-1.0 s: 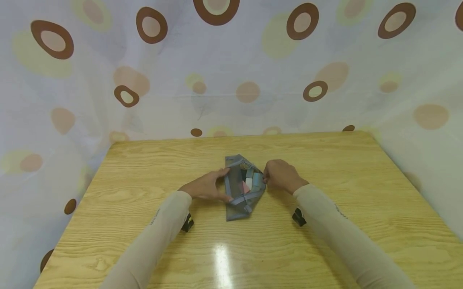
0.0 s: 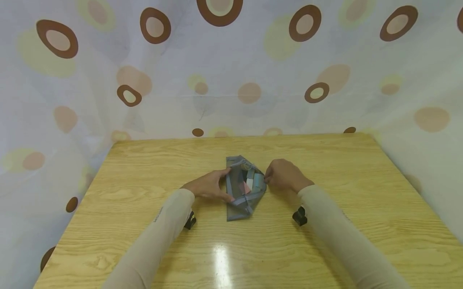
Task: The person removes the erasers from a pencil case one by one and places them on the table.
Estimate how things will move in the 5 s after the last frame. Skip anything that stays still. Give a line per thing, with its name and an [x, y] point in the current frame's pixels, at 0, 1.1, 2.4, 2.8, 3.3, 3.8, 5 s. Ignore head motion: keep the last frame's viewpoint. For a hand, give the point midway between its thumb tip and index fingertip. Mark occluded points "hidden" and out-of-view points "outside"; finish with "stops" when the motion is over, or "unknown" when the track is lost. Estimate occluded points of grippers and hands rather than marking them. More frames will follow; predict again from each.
light blue eraser: [258, 180] [258, 180] [258, 180] [258, 180] [258, 180] [258, 180] [282, 158]
right hand: [269, 179] [260, 174] [261, 181] [261, 180] [261, 180] [261, 180] [285, 158]

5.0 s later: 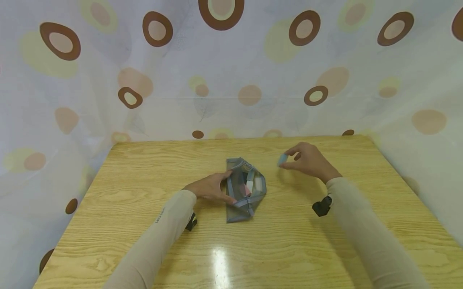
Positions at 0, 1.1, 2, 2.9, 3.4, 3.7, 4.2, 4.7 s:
light blue eraser: [282, 160] [302, 166] stops
right hand: [285, 160] [302, 164] [303, 168] [303, 169] [302, 160] [296, 159] [282, 161] [270, 174]

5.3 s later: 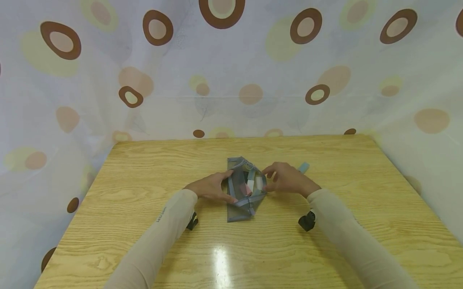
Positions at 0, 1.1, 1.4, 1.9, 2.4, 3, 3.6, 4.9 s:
pale pinkish-white eraser: [259, 183] [259, 183] [259, 183] [259, 183] [260, 183] [260, 180] [266, 175] [287, 167]
right hand: [266, 181] [265, 183] [265, 183] [265, 183] [265, 183] [266, 180] [272, 174] [291, 166]

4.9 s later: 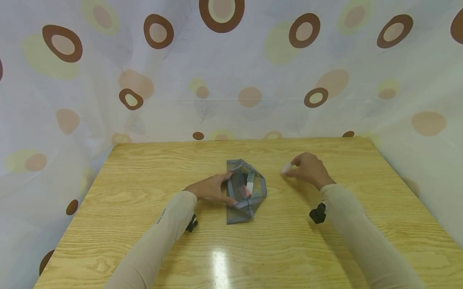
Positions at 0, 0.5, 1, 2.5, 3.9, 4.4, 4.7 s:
right hand: [290, 168] [290, 172] [292, 177] [281, 164] [255, 177] stops

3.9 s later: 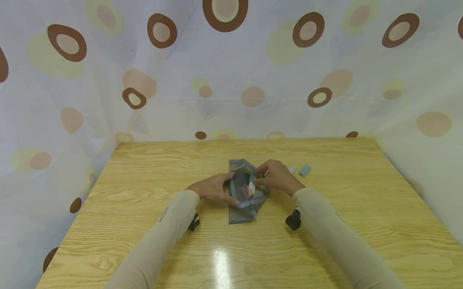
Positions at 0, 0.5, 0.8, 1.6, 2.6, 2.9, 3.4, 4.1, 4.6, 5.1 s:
gray-green eraser: [252, 177] [253, 177] [253, 176] [253, 176] [253, 173] [253, 174] [252, 174] [271, 164] [293, 163] [313, 167]
right hand: [258, 177] [259, 175] [259, 175] [260, 175] [259, 174] [259, 174] [258, 174] [277, 163] [298, 163] [316, 167]

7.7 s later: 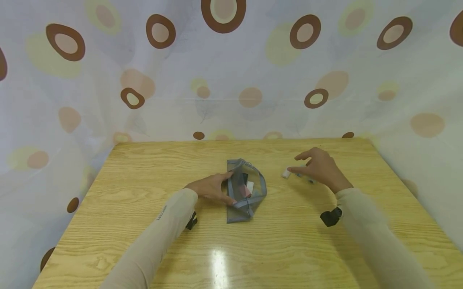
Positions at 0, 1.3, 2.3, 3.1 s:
right hand: [294, 165] [255, 185] [257, 181] [253, 184]

